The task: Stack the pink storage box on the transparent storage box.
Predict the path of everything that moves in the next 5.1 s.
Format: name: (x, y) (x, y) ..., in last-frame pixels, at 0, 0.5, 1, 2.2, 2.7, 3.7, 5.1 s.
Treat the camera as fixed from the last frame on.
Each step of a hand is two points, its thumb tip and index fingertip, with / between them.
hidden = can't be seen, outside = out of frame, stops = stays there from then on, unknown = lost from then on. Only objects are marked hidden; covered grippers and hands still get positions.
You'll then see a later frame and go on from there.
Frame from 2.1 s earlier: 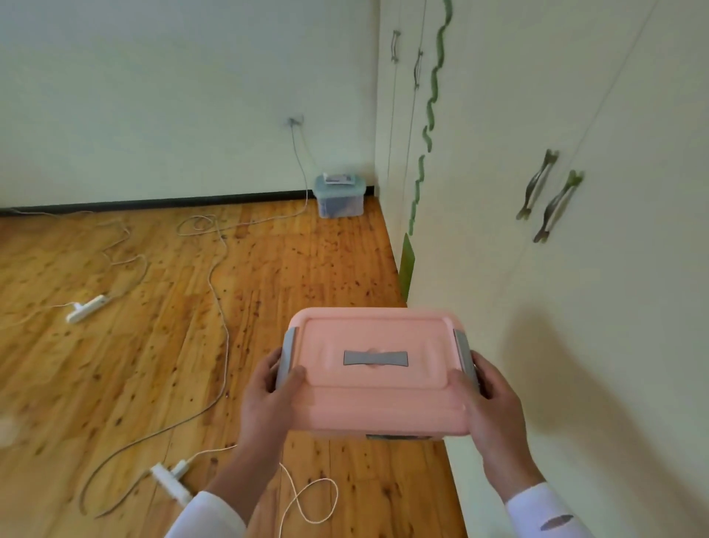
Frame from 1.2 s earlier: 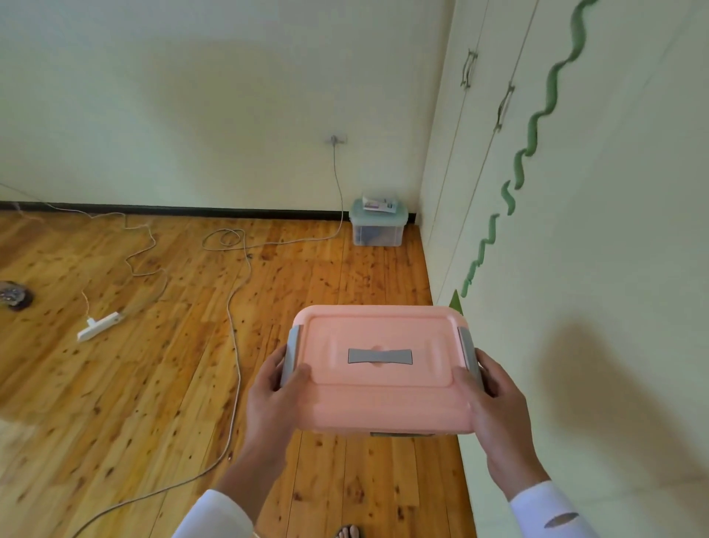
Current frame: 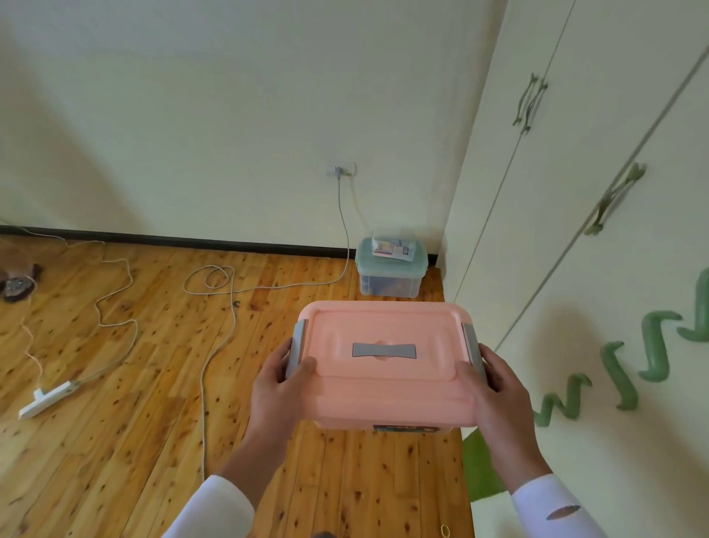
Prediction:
pink storage box: (385, 364) (361, 260) (357, 208) (388, 152) (389, 156) (396, 205) (396, 212)
left hand: (309, 357)/(291, 334) (305, 256)/(293, 244) (313, 202)/(305, 194) (358, 152)/(350, 148) (361, 156)/(355, 151) (371, 205)/(368, 201) (370, 206)/(367, 205)
right hand: (460, 362)/(465, 342) (411, 253)/(417, 241) (398, 206)/(400, 194) (419, 144)/(423, 140) (415, 153)/(421, 148) (419, 204)/(422, 200) (421, 211)/(425, 210)

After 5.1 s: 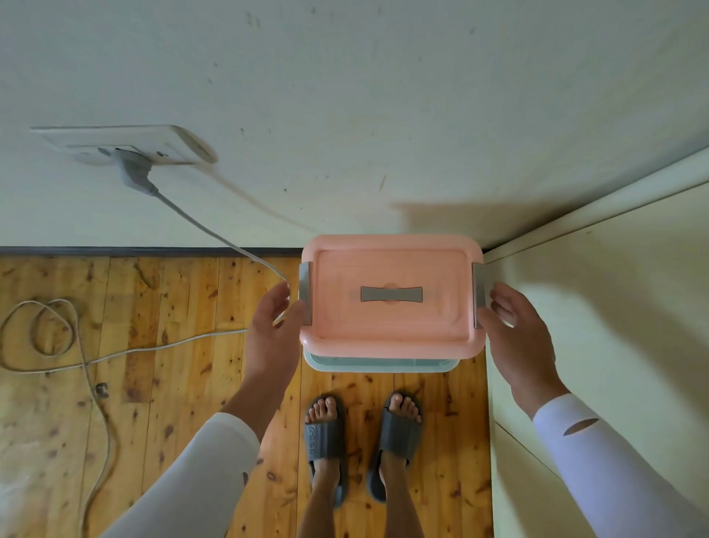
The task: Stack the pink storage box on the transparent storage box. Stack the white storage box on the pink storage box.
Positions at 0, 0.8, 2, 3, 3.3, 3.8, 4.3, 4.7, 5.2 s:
left hand: (299, 299)/(289, 277) (344, 336)/(357, 317) unknown
right hand: (480, 304)/(491, 280) (497, 356)/(499, 338) unknown

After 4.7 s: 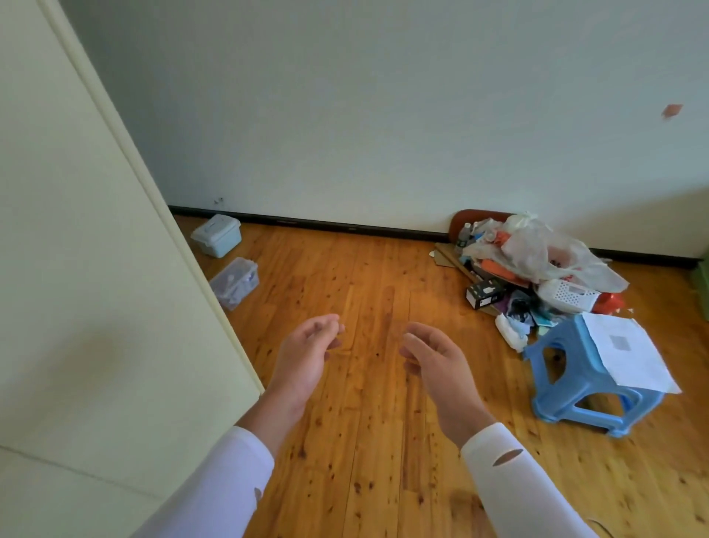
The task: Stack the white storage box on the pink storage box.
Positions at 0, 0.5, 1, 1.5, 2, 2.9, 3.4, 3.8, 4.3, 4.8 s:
left hand: (331, 318)/(342, 312) (361, 243)/(368, 240) (341, 172)/(345, 169) (322, 148)/(323, 148) (307, 127)/(309, 124) (232, 112)/(234, 110) (216, 112)/(217, 115) (198, 122)/(199, 118) (176, 144)/(178, 142) (189, 182)/(190, 180)
right hand: (410, 332)/(407, 319) (421, 244)/(417, 238) (382, 164)/(379, 160) (350, 134)/(347, 134) (328, 115)/(325, 114) (250, 102)/(248, 100) (232, 106)/(229, 106) (216, 116)/(214, 115) (196, 136)/(194, 137) (202, 174)/(200, 175)

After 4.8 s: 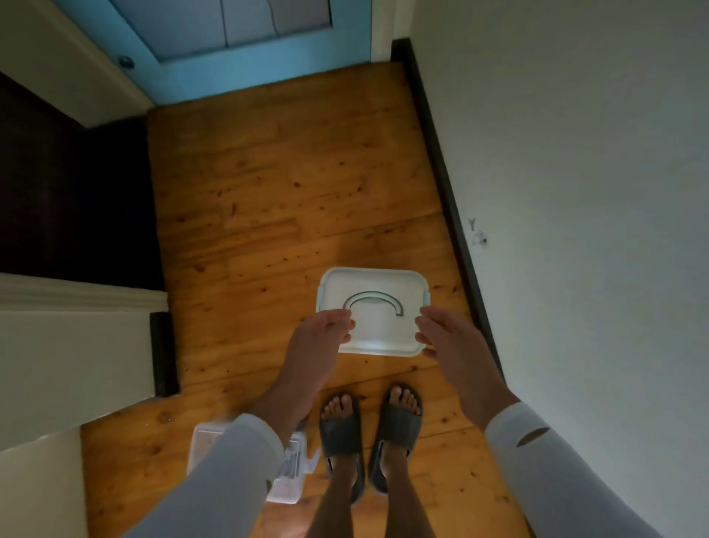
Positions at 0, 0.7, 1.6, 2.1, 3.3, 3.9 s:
white storage box with pale blue handle: (373, 311) (373, 311) (374, 312) (372, 318) (342, 322) (288, 392)
left hand: (347, 316)/(357, 311) (339, 303)/(338, 298) (344, 301)/(323, 293) (338, 311)/(318, 298) (256, 330)/(223, 294) (25, 447)/outside
right hand: (421, 316)/(419, 305) (404, 301)/(413, 293) (403, 305)/(425, 300) (406, 312)/(427, 301) (405, 336)/(446, 290) (461, 525)/(536, 355)

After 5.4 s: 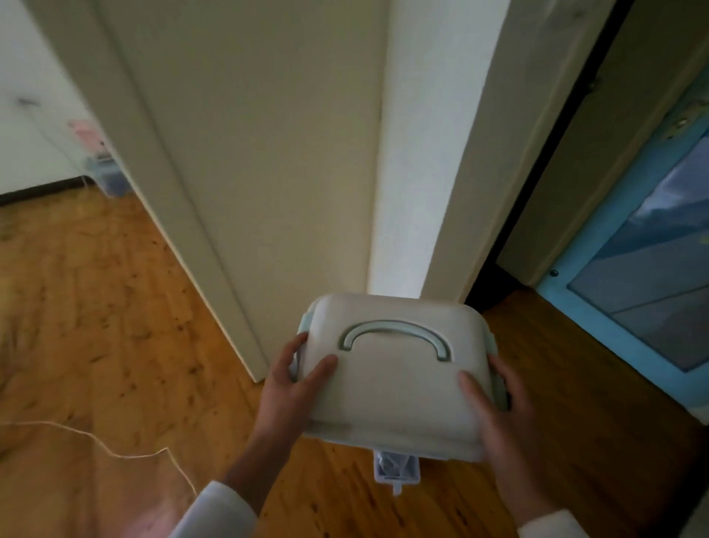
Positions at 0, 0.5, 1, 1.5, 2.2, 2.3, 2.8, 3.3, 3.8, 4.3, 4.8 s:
white storage box with pale blue handle: (395, 374) (144, 374) (14, 351) outside outside outside outside outside outside outside outside
left hand: (330, 352)/(309, 328) (54, 382)/(38, 362) outside outside outside outside outside outside outside outside outside
right hand: (458, 374)/(487, 350) (205, 352)/(238, 323) (67, 311)/(111, 286) (36, 259)/(63, 241) outside outside outside outside/(14, 123) outside outside (8, 63)/(25, 64)

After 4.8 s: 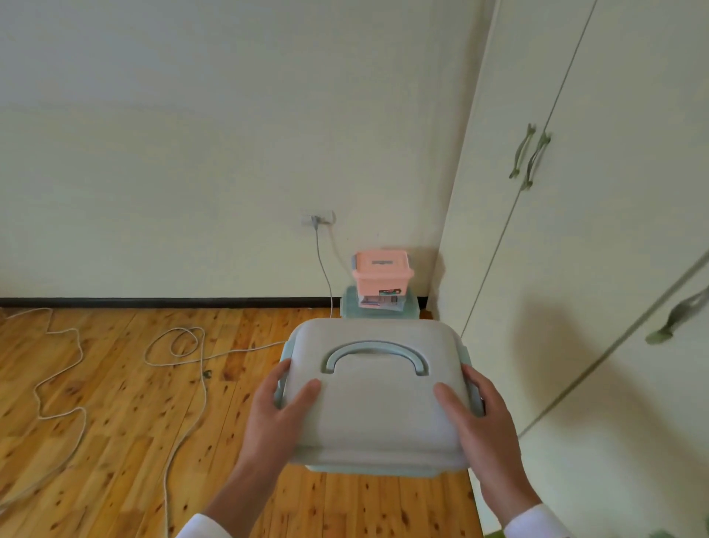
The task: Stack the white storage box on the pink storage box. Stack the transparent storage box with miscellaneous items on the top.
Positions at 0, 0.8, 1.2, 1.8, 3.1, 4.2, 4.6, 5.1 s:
white storage box with pale blue handle: (376, 394) (377, 243) (374, 213) (385, 207) (384, 231) stops
left hand: (313, 376)/(292, 354) (340, 233)/(326, 228) (343, 204)/(331, 200) (363, 201)/(346, 198) (365, 227)/(349, 226) (368, 199)/(371, 197) (366, 200)/(370, 195) (390, 200)/(395, 198)
right hand: (440, 384)/(461, 362) (414, 230)/(427, 226) (404, 203)/(417, 201) (407, 200)/(421, 200) (402, 225)/(413, 225) (407, 203)/(409, 203) (406, 202)/(409, 200) (419, 209)/(424, 207)

